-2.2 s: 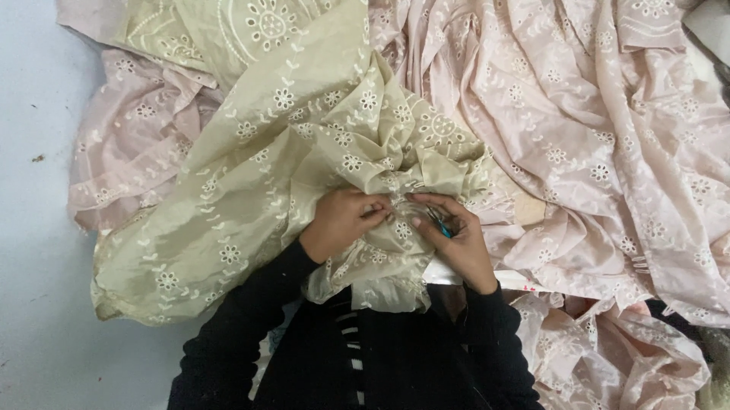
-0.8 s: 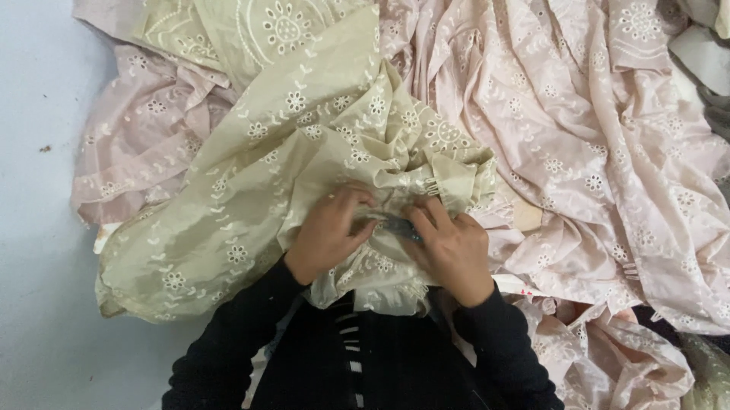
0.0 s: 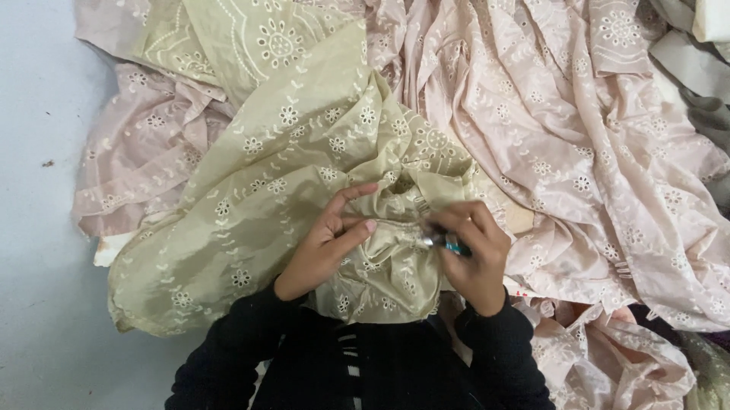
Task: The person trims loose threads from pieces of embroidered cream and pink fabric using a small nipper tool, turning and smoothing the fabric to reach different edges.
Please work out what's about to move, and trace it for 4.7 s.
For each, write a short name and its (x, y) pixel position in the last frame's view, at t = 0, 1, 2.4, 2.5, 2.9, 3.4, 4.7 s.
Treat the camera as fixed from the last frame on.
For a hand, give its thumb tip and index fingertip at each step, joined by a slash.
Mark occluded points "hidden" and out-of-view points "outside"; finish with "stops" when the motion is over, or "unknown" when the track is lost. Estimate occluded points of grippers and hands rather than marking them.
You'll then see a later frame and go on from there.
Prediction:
small teal thread nippers: (445, 241) (450, 322) (449, 251) (449, 246) (430, 253) (414, 250) (434, 259)
left hand: (367, 230)/(373, 195) (341, 205)/(341, 212) (401, 268)/(393, 270) (396, 270)/(401, 276) (384, 254)/(391, 216) (393, 262)/(403, 223) (393, 273)/(395, 217)
right hand: (424, 227)/(425, 222) (417, 302)/(426, 304) (416, 243)/(430, 253) (415, 234)/(425, 245) (402, 254)/(422, 241) (402, 250)/(415, 249) (402, 264)/(421, 242)

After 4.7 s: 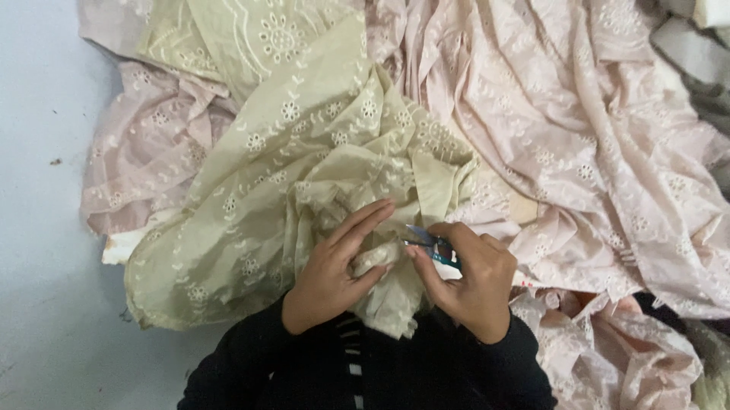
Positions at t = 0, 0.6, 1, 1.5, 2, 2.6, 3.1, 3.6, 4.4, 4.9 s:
small teal thread nippers: (433, 246) (412, 267) (425, 273) (430, 242) (416, 248) (407, 255) (511, 204) (473, 212) (417, 224) hidden
cream-green embroidered garment: (310, 175) (309, 171) (308, 171) (305, 174) (305, 174) (304, 177) (305, 186) (366, 170) (343, 172) (501, 285)
left hand: (393, 260)/(395, 204) (381, 261)/(353, 198) (381, 258)/(362, 183) (367, 258)/(357, 189) (366, 262)/(358, 190) (368, 269)/(359, 195) (367, 263)/(367, 208) (297, 245)/(279, 209) (403, 282)/(411, 269) (395, 375)/(429, 338)
right hand: (403, 251)/(421, 229) (408, 255)/(389, 243) (416, 258)/(405, 250) (422, 248)/(426, 229) (415, 251)/(414, 239) (412, 256)/(410, 245) (513, 199)/(492, 184) (688, 129)/(687, 93) (388, 255)/(436, 161) (631, 408)/(671, 370)

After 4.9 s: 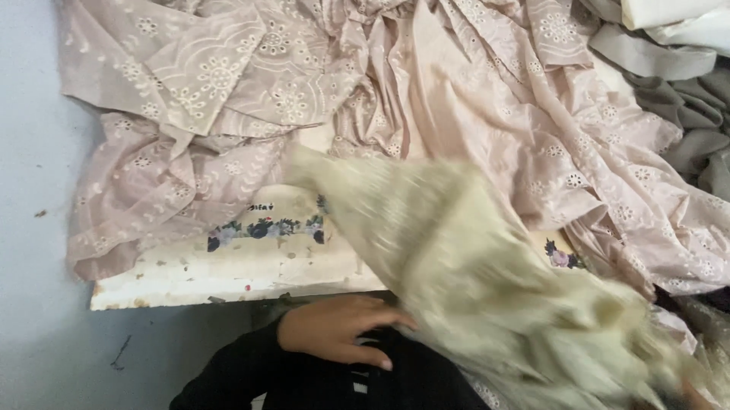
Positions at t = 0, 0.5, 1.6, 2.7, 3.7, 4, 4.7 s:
small teal thread nippers: hidden hidden (535, 265) hidden (446, 190) (525, 138) (399, 228)
cream-green embroidered garment: (490, 279) (618, 396) (592, 329) stops
pink embroidered garment: (547, 142) (547, 142) (324, 171) (244, 160) (259, 129) (253, 130) (205, 165)
left hand: (390, 364)/(420, 327) (444, 215)/(498, 201) (333, 212)/(244, 139) (401, 206)/(396, 180) (400, 236)/(383, 168) (403, 255)/(418, 224) (347, 177)/(335, 129)
right hand: (631, 381)/(661, 338) (589, 394)/(630, 373) (501, 268)/(520, 215) (405, 164)/(399, 160) (435, 189)/(430, 181) (495, 132)/(531, 95) (364, 233)/(367, 210)

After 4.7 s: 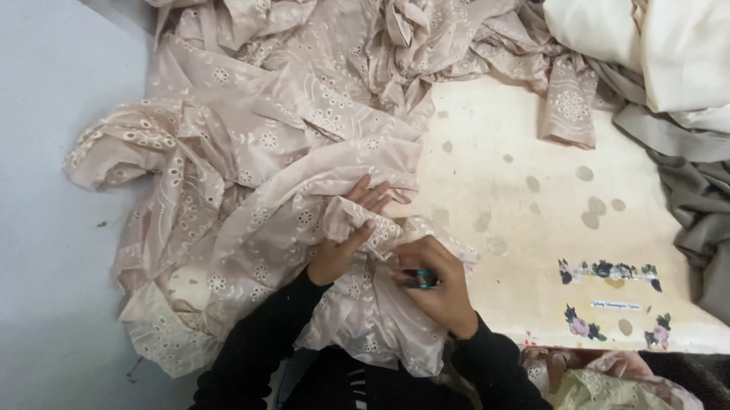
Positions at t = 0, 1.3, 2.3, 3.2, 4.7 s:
small teal thread nippers: (420, 278) (442, 306) (455, 255) (428, 260) (421, 276)
left hand: (375, 225)/(368, 181) (377, 265)/(381, 257) (395, 257)/(371, 241) (411, 265)/(382, 257) (397, 271)/(391, 276)
right hand: (386, 279)/(391, 258) (401, 294)/(419, 286) (426, 244)/(431, 233) (417, 258)/(425, 250) (410, 276)/(420, 268)

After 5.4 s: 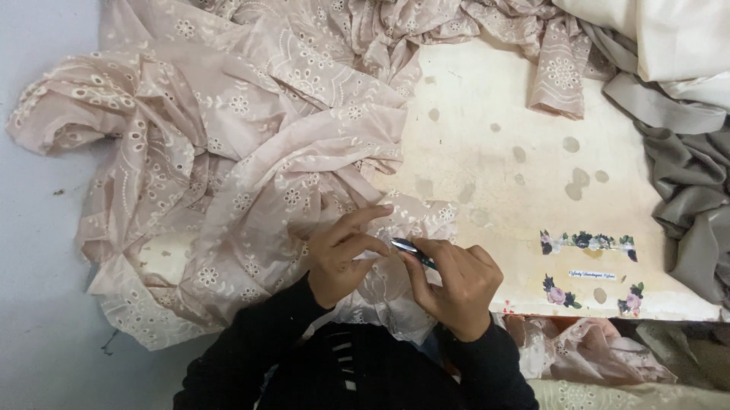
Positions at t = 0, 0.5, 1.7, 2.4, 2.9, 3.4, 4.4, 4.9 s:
small teal thread nippers: (414, 253) (426, 253) (433, 250) (519, 243) (573, 239) (610, 117) (399, 307) (630, 151)
pink embroidered garment: (271, 199) (275, 200) (275, 203) (402, 230) (429, 238) (399, 145) (428, 194) (398, 180)
left hand: (391, 231)/(390, 254) (391, 245)/(392, 252) (404, 244)/(388, 238) (181, 199)/(181, 193) (351, 293)/(353, 275) (141, 95)/(136, 77) (385, 189)/(359, 129) (295, 120)/(297, 104)
right hand: (401, 250)/(412, 242) (413, 251)/(425, 247) (404, 262)/(432, 226) unknown

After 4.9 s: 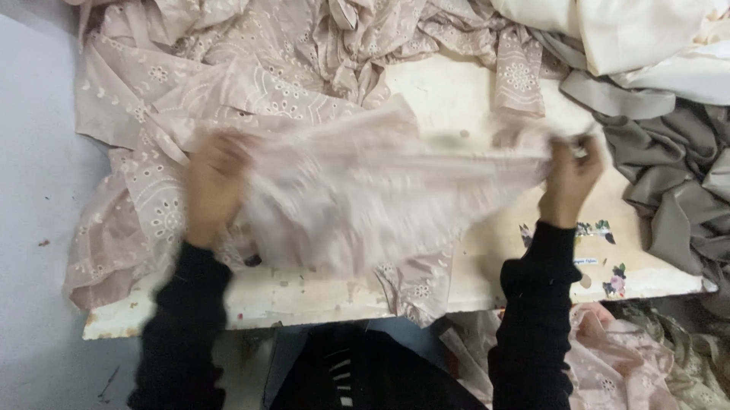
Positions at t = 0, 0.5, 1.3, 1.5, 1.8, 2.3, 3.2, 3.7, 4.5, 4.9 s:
small teal thread nippers: (577, 148) (395, 202) (393, 213) (392, 213) (387, 220) (418, 222) (382, 236) (387, 235) (397, 223) (402, 223)
pink embroidered garment: (365, 199) (319, 207) (304, 214) (303, 212) (300, 223) stops
left hand: (259, 154)/(258, 139) (260, 181)/(285, 147) (350, 211)/(348, 203) (352, 223)/(342, 213) (368, 240)/(354, 218) (352, 228)/(353, 230) (342, 230)/(354, 244) (351, 233)/(356, 237) (358, 219)/(362, 219) (355, 221)/(361, 221)
right hand: (551, 136)/(558, 136) (372, 195)/(394, 168) (367, 227)/(368, 214) (361, 231)/(370, 221) (351, 233)/(362, 224) (383, 224)/(387, 210) (377, 237)/(381, 233) (371, 245)/(370, 228) (362, 231)/(363, 213) (379, 241)/(379, 213)

